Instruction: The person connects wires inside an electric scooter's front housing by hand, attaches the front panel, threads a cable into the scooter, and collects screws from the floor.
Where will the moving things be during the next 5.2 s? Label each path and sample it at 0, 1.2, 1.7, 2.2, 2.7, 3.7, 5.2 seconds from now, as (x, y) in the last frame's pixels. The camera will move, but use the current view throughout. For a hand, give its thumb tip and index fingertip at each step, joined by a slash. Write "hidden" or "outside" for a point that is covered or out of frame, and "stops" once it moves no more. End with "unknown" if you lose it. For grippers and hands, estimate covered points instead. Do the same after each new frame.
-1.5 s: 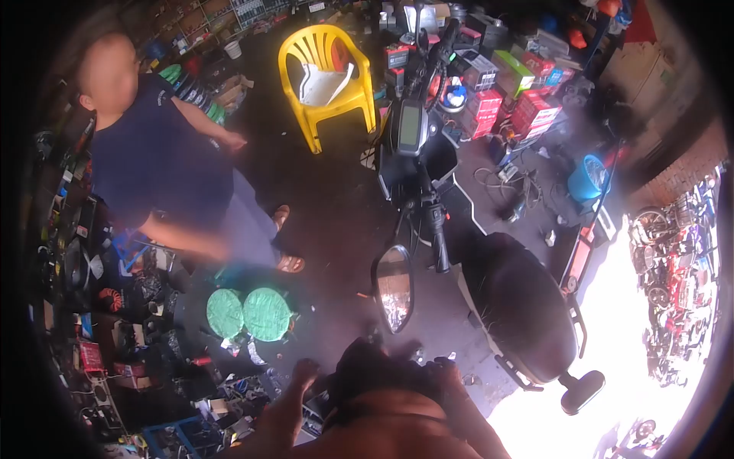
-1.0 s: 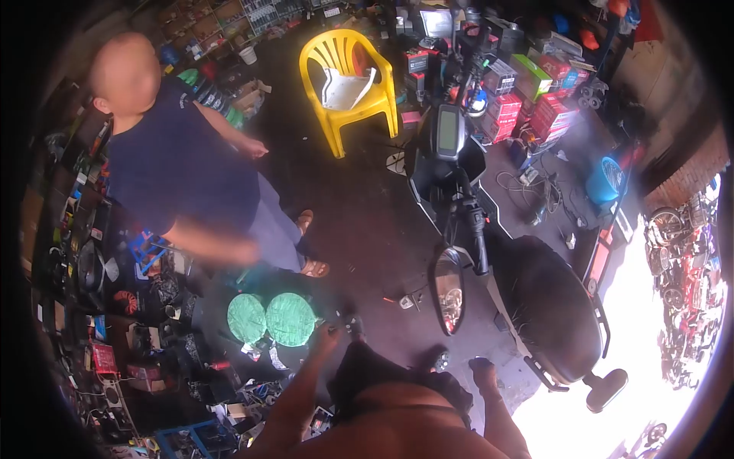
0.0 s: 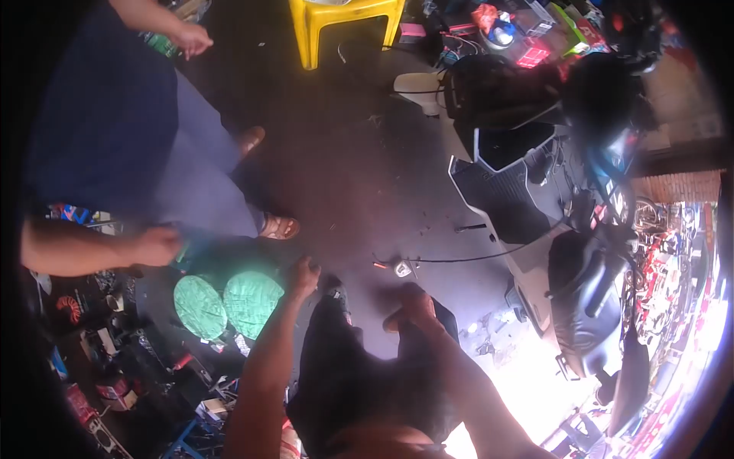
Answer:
left hand: (318, 267)/(311, 260) (321, 187)/(315, 178) (307, 199)/(299, 192) (332, 182)/(318, 173) (322, 187)/(314, 178) (338, 221)/(334, 204) (365, 250)/(366, 239)
right hand: (396, 294)/(398, 288) (415, 185)/(428, 179) (406, 179)/(421, 173) (407, 180)/(421, 172) (408, 181)/(422, 171) (490, 251)/(492, 253) (410, 289)/(425, 287)

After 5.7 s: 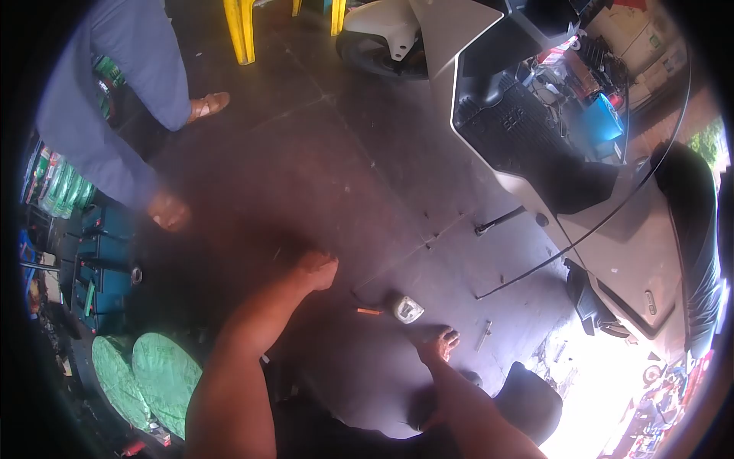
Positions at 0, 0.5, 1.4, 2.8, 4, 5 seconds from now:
left hand: (327, 277)/(327, 264) (329, 274)/(328, 265) (330, 285)/(328, 284) (330, 282)/(331, 280) (337, 290)/(336, 276) (339, 290)/(337, 277)

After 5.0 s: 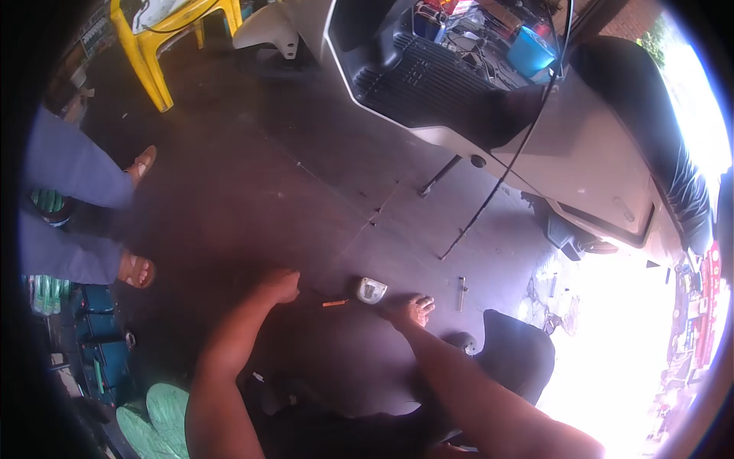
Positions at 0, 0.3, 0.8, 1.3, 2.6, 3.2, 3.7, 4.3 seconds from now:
left hand: (296, 291)/(292, 280) (298, 292)/(295, 278) (298, 291)/(299, 274) (311, 292)/(308, 274) (332, 295)/(327, 284) (331, 296)/(328, 288) (331, 293)/(327, 286) (324, 267)/(318, 251)
right hand: (380, 313)/(424, 295) (383, 310)/(424, 295) (407, 304)/(422, 294) (416, 311)/(423, 302) (517, 195)/(533, 190) (515, 191)/(522, 189) (513, 202)/(515, 198) (523, 222)/(531, 216)

